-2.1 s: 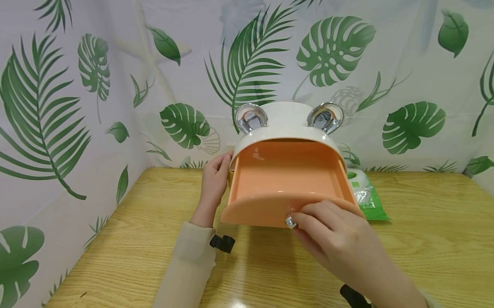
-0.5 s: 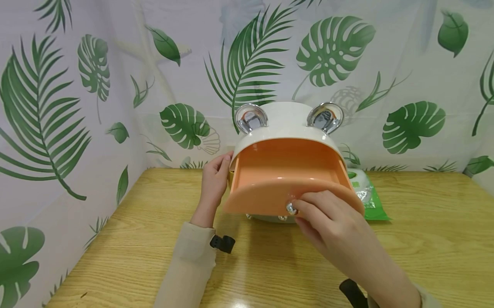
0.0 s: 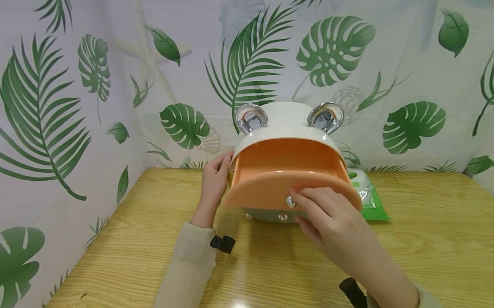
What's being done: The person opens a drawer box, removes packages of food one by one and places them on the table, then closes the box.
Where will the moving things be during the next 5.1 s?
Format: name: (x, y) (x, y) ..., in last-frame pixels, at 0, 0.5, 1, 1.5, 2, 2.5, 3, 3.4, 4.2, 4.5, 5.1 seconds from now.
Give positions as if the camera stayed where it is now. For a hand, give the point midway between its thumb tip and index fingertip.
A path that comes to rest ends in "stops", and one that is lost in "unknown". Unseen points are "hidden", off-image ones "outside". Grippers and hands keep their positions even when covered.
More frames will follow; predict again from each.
orange drawer: (291, 187) (291, 181) (290, 175) (289, 171) (289, 167) (289, 162) (289, 159) stops
right hand: (296, 204) (297, 199) (295, 195) (298, 196) (299, 193) (301, 190) (302, 190) (304, 190) (299, 187) (294, 184) (289, 190)

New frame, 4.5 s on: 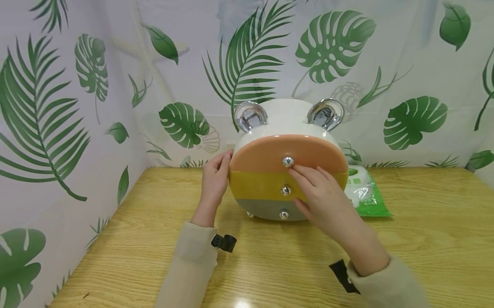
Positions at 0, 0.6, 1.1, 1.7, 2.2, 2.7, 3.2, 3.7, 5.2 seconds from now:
yellow drawer: (287, 187) (287, 187) (287, 187) (286, 186) (286, 187) (287, 188) (288, 192) (290, 197) (294, 213)
right hand: (295, 182) (290, 188) (287, 192) (286, 189) (287, 187) (289, 188) (291, 192) (291, 197) (292, 219)

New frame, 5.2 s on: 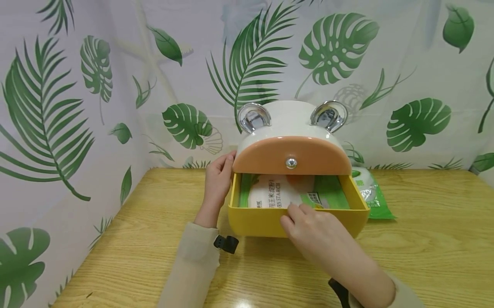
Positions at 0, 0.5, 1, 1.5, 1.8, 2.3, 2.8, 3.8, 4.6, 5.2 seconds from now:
yellow drawer: (297, 214) (298, 219) (299, 223) stops
green and white cornstarch bag: (292, 192) (292, 192) (292, 192) (292, 192) (292, 192) (292, 192) (292, 192) (281, 203) (281, 201) (277, 197)
right hand: (295, 220) (298, 225) (300, 230) (300, 233) (300, 235) (295, 240) (301, 213) (296, 213) (300, 210) (303, 193)

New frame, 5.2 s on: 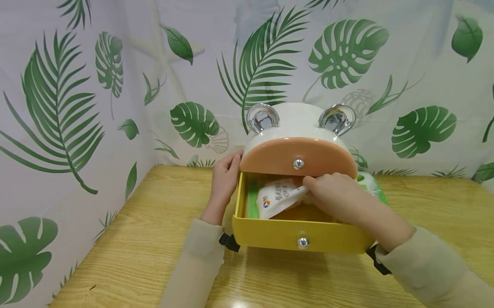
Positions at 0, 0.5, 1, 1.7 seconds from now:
green and white cornstarch bag: (289, 196) (291, 198) (299, 198) (355, 210)
right hand: (309, 194) (319, 185) (332, 183) (390, 179)

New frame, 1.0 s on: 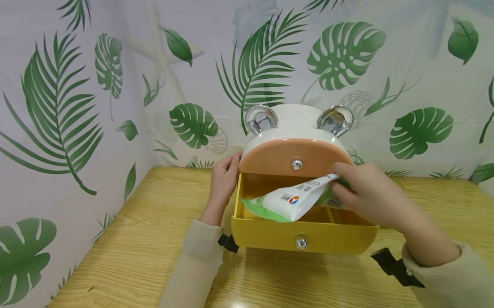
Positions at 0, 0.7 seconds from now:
green and white cornstarch bag: (298, 198) (353, 210)
right hand: (331, 183) (387, 179)

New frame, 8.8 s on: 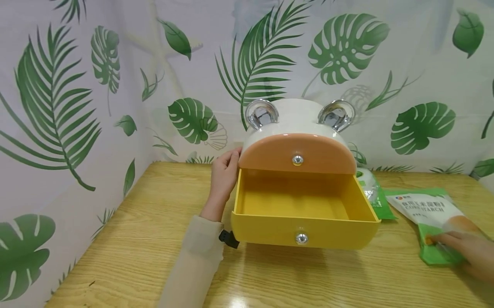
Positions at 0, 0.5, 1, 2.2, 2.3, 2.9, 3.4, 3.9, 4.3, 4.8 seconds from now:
green and white cornstarch bag: (435, 222) (426, 210) (419, 204) (412, 195) stops
right hand: (438, 242) (423, 230) (418, 222) (412, 213) (411, 213) (409, 212) (409, 212) (411, 212) (410, 211) (411, 203)

